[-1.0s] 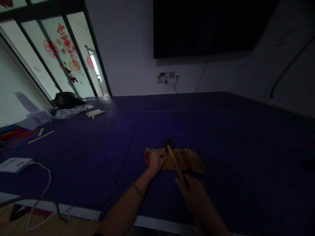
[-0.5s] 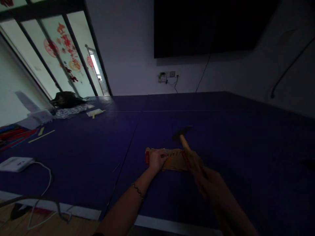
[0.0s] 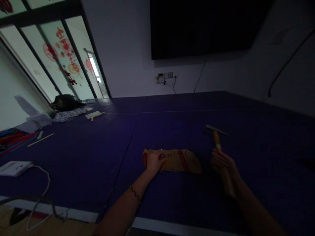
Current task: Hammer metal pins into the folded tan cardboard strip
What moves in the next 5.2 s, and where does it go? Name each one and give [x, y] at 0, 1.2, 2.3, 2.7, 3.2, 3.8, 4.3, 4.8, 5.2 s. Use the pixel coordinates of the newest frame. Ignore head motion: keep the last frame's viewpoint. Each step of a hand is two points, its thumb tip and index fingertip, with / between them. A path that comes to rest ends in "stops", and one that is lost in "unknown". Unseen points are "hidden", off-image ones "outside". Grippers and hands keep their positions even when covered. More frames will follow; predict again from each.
wooden-handled hammer: [220, 154] [223, 155] [219, 157] [219, 157] [205, 160] [173, 162] [170, 166] [200, 152] [224, 151]
thin metal pin: [114, 169] [124, 157] [163, 155] [163, 156] [163, 156] [163, 156] [161, 157] hidden hidden
left hand: [166, 160]/[165, 159] [122, 160]/[125, 159] [161, 157]/[162, 160] [162, 158]/[164, 160] [162, 159]/[164, 161] [163, 159]/[165, 160] stops
right hand: [214, 150]/[221, 157] [217, 151]/[225, 157] [213, 152]/[222, 159] [213, 153]/[221, 158] [198, 160]/[202, 166] [174, 179]/[176, 184] [172, 181]/[174, 187] [198, 159]/[200, 164] [220, 153]/[223, 157]

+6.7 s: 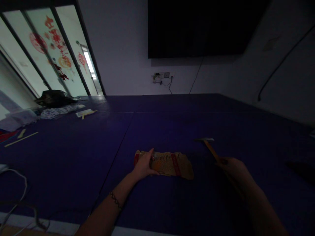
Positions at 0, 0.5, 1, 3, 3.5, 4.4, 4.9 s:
left hand: [159, 177]/[154, 150] [156, 174]/[152, 147] [154, 174]/[156, 162] [171, 221]/[179, 195] [171, 220]/[179, 194] [165, 185]/[164, 175] [162, 176]/[158, 167]
right hand: [215, 163]/[217, 163] [213, 162]/[217, 162] [178, 181]/[176, 182] unknown

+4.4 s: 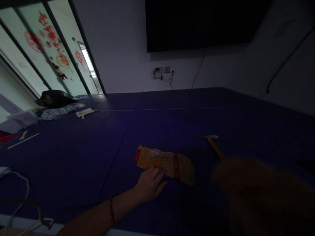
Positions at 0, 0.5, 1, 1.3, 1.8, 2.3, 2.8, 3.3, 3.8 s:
folded tan cardboard strip: [165, 164] [165, 163] [176, 166] [183, 167] [195, 163] [204, 162] stops
left hand: [166, 185]/[165, 174] [163, 176]/[159, 167] [173, 184]/[169, 159] [177, 181]/[177, 158] [187, 173]/[188, 153] [196, 171]/[196, 153] [198, 170]/[196, 152] [192, 173]/[192, 152] [164, 235]/[178, 203]

